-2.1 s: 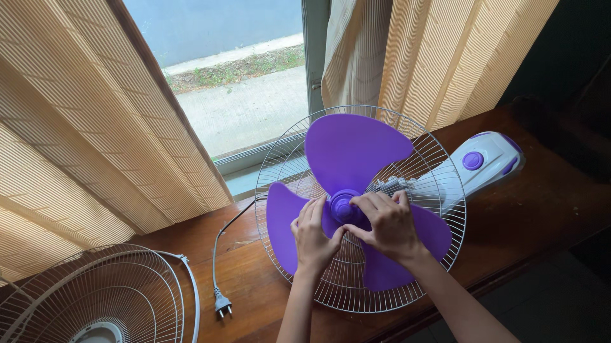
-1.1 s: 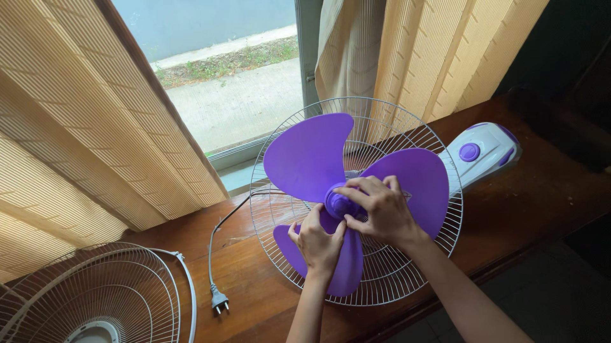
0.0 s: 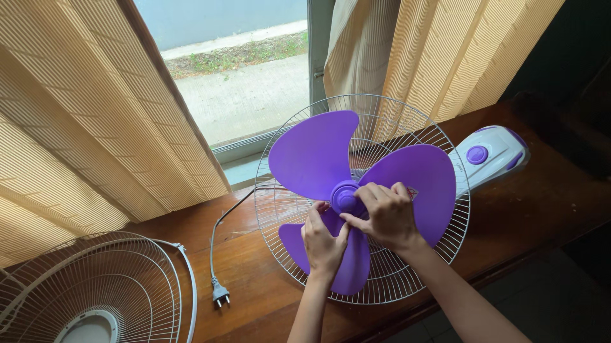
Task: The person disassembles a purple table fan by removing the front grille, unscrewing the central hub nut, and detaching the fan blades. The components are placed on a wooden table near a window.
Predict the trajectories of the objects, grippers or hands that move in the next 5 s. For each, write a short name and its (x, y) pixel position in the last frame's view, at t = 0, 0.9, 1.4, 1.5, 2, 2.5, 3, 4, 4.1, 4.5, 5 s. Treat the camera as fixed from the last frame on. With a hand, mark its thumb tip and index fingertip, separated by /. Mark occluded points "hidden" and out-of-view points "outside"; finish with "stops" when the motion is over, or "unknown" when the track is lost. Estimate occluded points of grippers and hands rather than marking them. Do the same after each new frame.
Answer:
right hand: (345, 218)/(360, 198) (348, 211)/(355, 188) (345, 217)/(359, 195) (348, 216)/(356, 190) (347, 216)/(348, 192) (348, 216)/(342, 195) (352, 220)/(347, 195) (349, 217)/(348, 194) (345, 218)/(357, 199) (353, 217)/(339, 194) (345, 218)/(355, 189)

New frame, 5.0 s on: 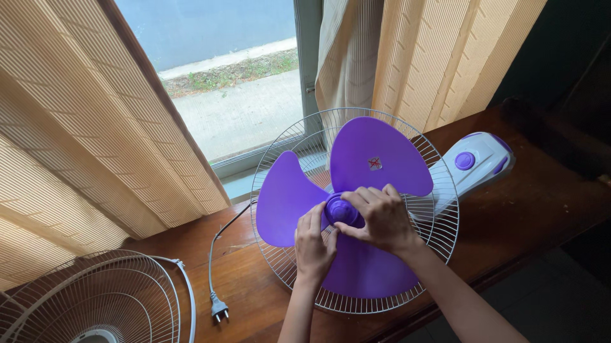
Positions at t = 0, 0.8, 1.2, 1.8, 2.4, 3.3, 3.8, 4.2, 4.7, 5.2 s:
purple hub nut: (341, 212) (339, 211) (342, 210) (341, 211) (342, 211) (295, 237) (214, 286) (151, 327) (158, 332) (149, 334)
left hand: (336, 228)/(322, 201) (338, 225)/(327, 204) (336, 225)/(326, 205) (336, 227)/(329, 206) (338, 229)/(331, 209) (286, 253)/(283, 239) (212, 307)/(203, 294) outside (166, 340)/(154, 333) (173, 306)/(159, 301)
right hand: (339, 226)/(347, 197) (341, 225)/(337, 202) (342, 219)/(358, 210) (337, 224)/(347, 201) (342, 227)/(344, 204) (310, 241)/(298, 224) (228, 274)/(214, 272) (152, 328)/(148, 310) (157, 332)/(144, 323) (173, 305)/(163, 294)

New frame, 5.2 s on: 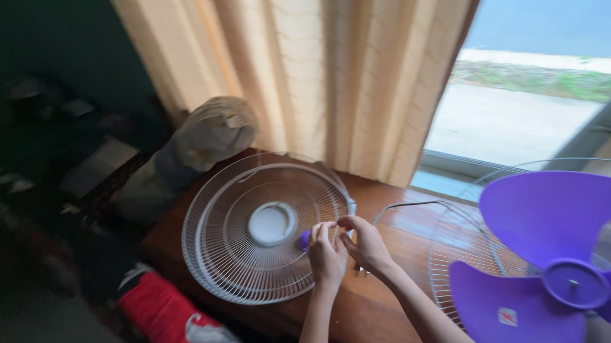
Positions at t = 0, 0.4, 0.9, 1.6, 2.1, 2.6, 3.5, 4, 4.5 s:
left hand: (338, 235)/(333, 224) (453, 243)/(443, 228) (526, 279)/(522, 275) (539, 265)/(519, 245) (523, 268)/(517, 265) (531, 286)/(521, 290) (550, 291)/(543, 267) (550, 288)/(536, 266) (547, 292)/(535, 268)
right hand: (341, 234)/(339, 221) (455, 258)/(455, 237) (573, 338)/(578, 335) (572, 326)/(585, 322) (541, 321)/(550, 333) (547, 290)/(554, 321) (548, 298)/(574, 316) (549, 293)/(576, 315) (552, 306)/(590, 314)

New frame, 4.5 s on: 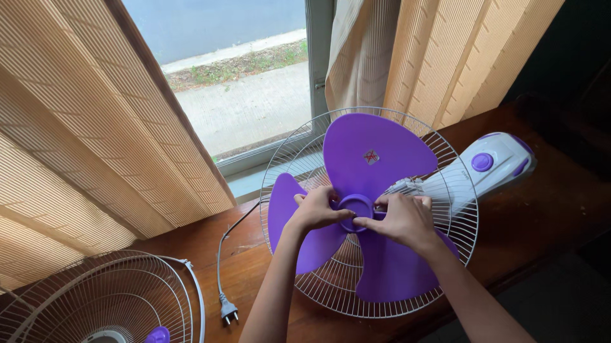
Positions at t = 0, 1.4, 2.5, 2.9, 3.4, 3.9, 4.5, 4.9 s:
left hand: (351, 216)/(339, 201) (353, 218)/(336, 205) (352, 217)/(336, 208) (347, 214)/(336, 210) (348, 218)/(344, 212) (348, 223)/(344, 218) (349, 230)/(346, 225) (349, 235)/(352, 230)
right hand: (357, 226)/(377, 210) (351, 221)/(375, 205) (358, 222)/(373, 203) (404, 207)/(406, 200) (405, 203)/(403, 197) (372, 254)/(386, 243) (367, 224)/(369, 220) (371, 225)/(369, 222)

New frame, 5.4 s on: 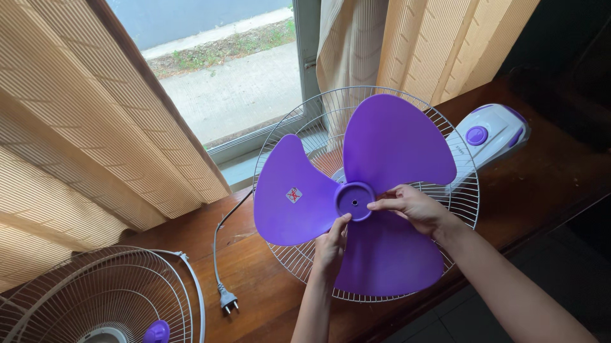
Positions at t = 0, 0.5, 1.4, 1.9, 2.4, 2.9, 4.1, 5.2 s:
purple three-blade fan propeller: (354, 202) (356, 204) (359, 206) (359, 210) (292, 225) (158, 286) outside outside
left hand: (347, 217)/(352, 218) (349, 218)/(353, 219) (349, 220)/(353, 211) (343, 227)/(345, 221) (281, 243)/(274, 238) (156, 314)/(154, 311) outside (149, 314)/(143, 307)
right hand: (372, 207)/(367, 205) (369, 206)/(365, 209) (375, 206)/(373, 201) (378, 208)/(375, 208) (323, 223)/(315, 221) (195, 262)/(195, 266) outside (178, 299)/(168, 288)

